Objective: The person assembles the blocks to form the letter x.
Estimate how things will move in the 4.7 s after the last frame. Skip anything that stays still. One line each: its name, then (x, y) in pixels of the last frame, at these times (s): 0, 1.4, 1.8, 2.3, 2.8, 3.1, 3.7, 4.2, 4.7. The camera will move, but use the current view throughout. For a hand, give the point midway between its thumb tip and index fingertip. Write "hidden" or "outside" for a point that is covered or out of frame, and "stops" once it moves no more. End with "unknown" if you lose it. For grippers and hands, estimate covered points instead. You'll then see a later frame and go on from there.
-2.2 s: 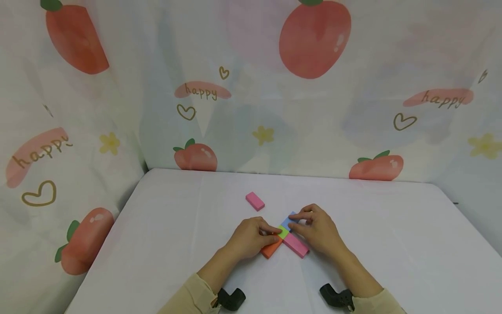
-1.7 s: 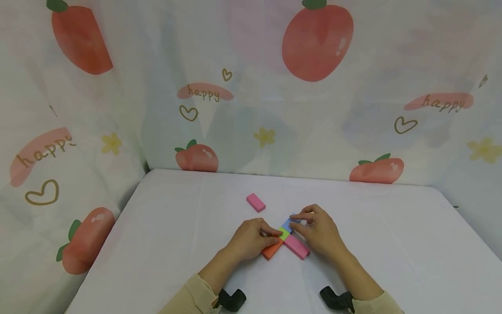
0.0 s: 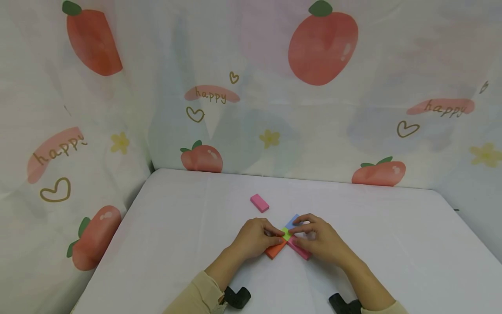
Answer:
left hand: (292, 238) (292, 237) (292, 237) (292, 236) (291, 234) (291, 233) (287, 228) (282, 223) (278, 217)

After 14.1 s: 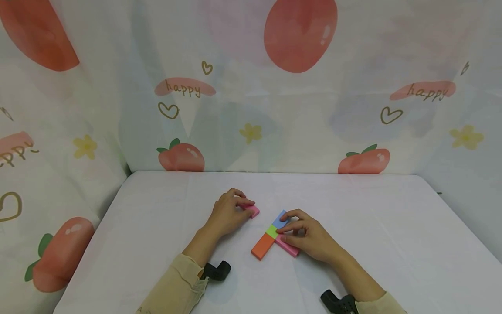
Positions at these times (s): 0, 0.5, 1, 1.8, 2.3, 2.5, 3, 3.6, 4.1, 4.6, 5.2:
left hand: (263, 207) (264, 208) (264, 209) (264, 209) (265, 210) (266, 211) (267, 212) (267, 213) stops

